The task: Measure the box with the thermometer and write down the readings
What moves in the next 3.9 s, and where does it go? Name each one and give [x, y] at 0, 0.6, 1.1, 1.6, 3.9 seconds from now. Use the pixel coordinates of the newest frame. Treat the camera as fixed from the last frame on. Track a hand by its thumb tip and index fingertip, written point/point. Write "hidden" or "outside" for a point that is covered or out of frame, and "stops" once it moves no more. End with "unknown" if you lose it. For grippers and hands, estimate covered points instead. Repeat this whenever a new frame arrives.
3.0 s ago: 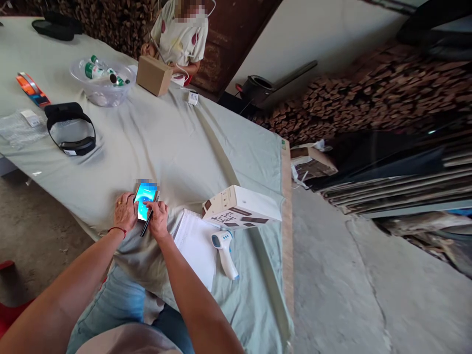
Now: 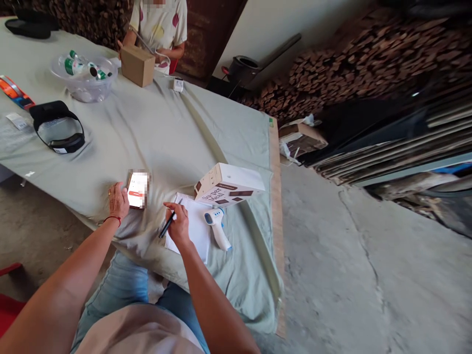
black pen: [167, 224] [225, 245] [220, 245] [214, 233] [240, 202]
white and blue infrared thermometer: [218, 227] [216, 223] [216, 219] [215, 214] [236, 184]
white Super Meal box: [229, 186] [229, 186] [229, 186] [229, 186] [221, 174]
left hand: [124, 188]/[124, 184] [156, 197]/[157, 187] [176, 212]/[178, 201] [178, 215]/[177, 203] [205, 183]/[200, 181]
right hand: [169, 210]/[164, 207] [219, 237]/[224, 234] [216, 237]/[220, 231] [209, 227]/[217, 222] [236, 185]/[237, 195]

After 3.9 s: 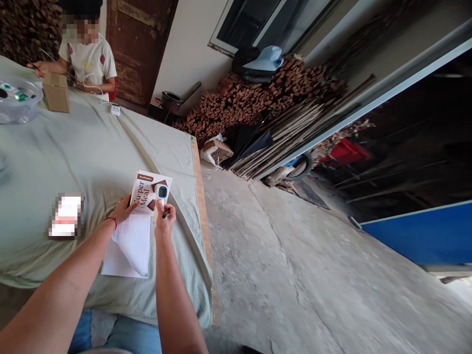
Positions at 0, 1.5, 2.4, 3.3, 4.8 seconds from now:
black pen: [166, 213] [144, 247] [143, 246] [144, 247] [174, 216]
white and blue infrared thermometer: [161, 199] [166, 241] [166, 241] [166, 241] [164, 197]
white Super Meal box: [150, 191] [159, 195] [159, 195] [159, 195] [152, 190]
left hand: [139, 201]/[138, 199] [122, 247]/[125, 224] [122, 244]/[125, 223] [122, 245]/[125, 223] [138, 203]/[137, 200]
right hand: [160, 200]/[165, 208] [130, 239]/[129, 241] [130, 239]/[131, 240] [132, 238]/[132, 240] [163, 201]/[163, 204]

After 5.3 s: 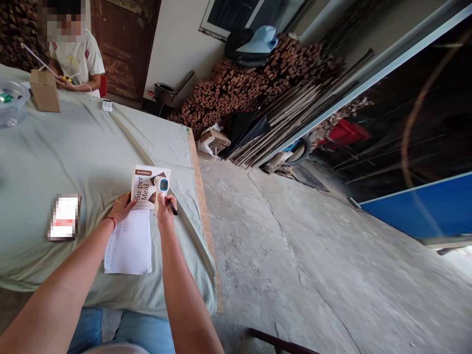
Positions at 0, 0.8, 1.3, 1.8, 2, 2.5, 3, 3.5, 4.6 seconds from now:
black pen: [173, 207] [165, 249] [145, 247] [141, 245] [141, 246] [141, 245] [143, 246] [143, 246] [175, 250]
white and blue infrared thermometer: [162, 190] [156, 230] [161, 237] [161, 237] [161, 237] [161, 237] [161, 237] [161, 237] [159, 228]
right hand: [161, 193]/[165, 200] [156, 237]/[161, 237] [134, 238]/[132, 234] [130, 239]/[129, 239] [130, 240]/[129, 239] [130, 239]/[130, 239] [131, 239]/[131, 240] [132, 239]/[132, 240] [160, 237]/[166, 235]

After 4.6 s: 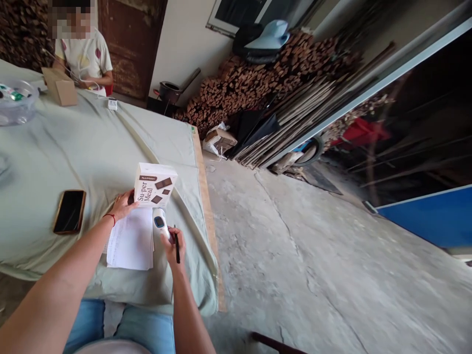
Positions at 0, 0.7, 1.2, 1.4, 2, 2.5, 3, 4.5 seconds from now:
black pen: [177, 247] [172, 223] [169, 230] [167, 244] [152, 244] [145, 242] stops
white and blue infrared thermometer: [162, 224] [161, 203] [157, 210] [157, 223] [162, 233] stops
right hand: [162, 233]/[168, 232] [160, 210]/[164, 214] [155, 218]/[163, 219] [156, 232]/[163, 231] [142, 233]/[140, 227] [132, 236]/[133, 237] stops

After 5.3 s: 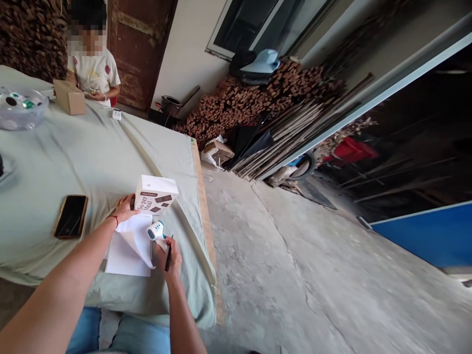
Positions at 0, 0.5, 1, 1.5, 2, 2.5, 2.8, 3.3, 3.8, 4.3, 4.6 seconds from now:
black pen: [169, 257] [172, 232] [169, 227] [169, 223] [168, 228] [157, 249] [154, 251] [143, 246] stops
white and blue infrared thermometer: [158, 235] [158, 209] [158, 206] [159, 201] [158, 206] [157, 228] [157, 229] [161, 239] stops
white Super Meal box: [156, 195] [151, 190] [153, 186] [156, 184] [159, 183] [159, 191] stops
left hand: [139, 212]/[138, 197] [138, 199]/[138, 200] [138, 196]/[138, 198] unknown
right hand: [159, 244]/[164, 242] [159, 218]/[161, 220] [159, 212]/[161, 217] [158, 207]/[160, 213] [157, 212]/[159, 216] [157, 239]/[158, 234] [155, 238]/[157, 233] [133, 238]/[132, 237] [130, 241]/[130, 242] stops

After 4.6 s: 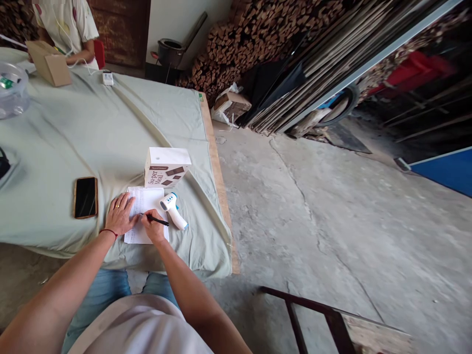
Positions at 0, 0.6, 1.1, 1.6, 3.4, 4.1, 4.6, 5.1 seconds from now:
black pen: [156, 219] [158, 219] [158, 219] [157, 218] [182, 195] [175, 185] [172, 189] [180, 201]
white and blue infrared thermometer: [173, 210] [173, 210] [173, 210] [173, 210] [174, 171] [166, 163] [163, 167] [169, 178]
white Super Meal box: [167, 167] [167, 167] [167, 167] [167, 167] [157, 164] [154, 163] hidden hidden
left hand: [137, 214]/[135, 198] [137, 214]/[134, 199] [136, 214]/[135, 199] [136, 214]/[134, 199] [142, 176]/[142, 173] [144, 178]/[143, 174] unknown
right hand: [145, 216]/[144, 217] [146, 215]/[145, 216] [146, 215]/[146, 216] [146, 215]/[146, 216] [173, 180]/[174, 185] [166, 170]/[170, 180] [162, 175]/[167, 181] [168, 188]/[172, 191]

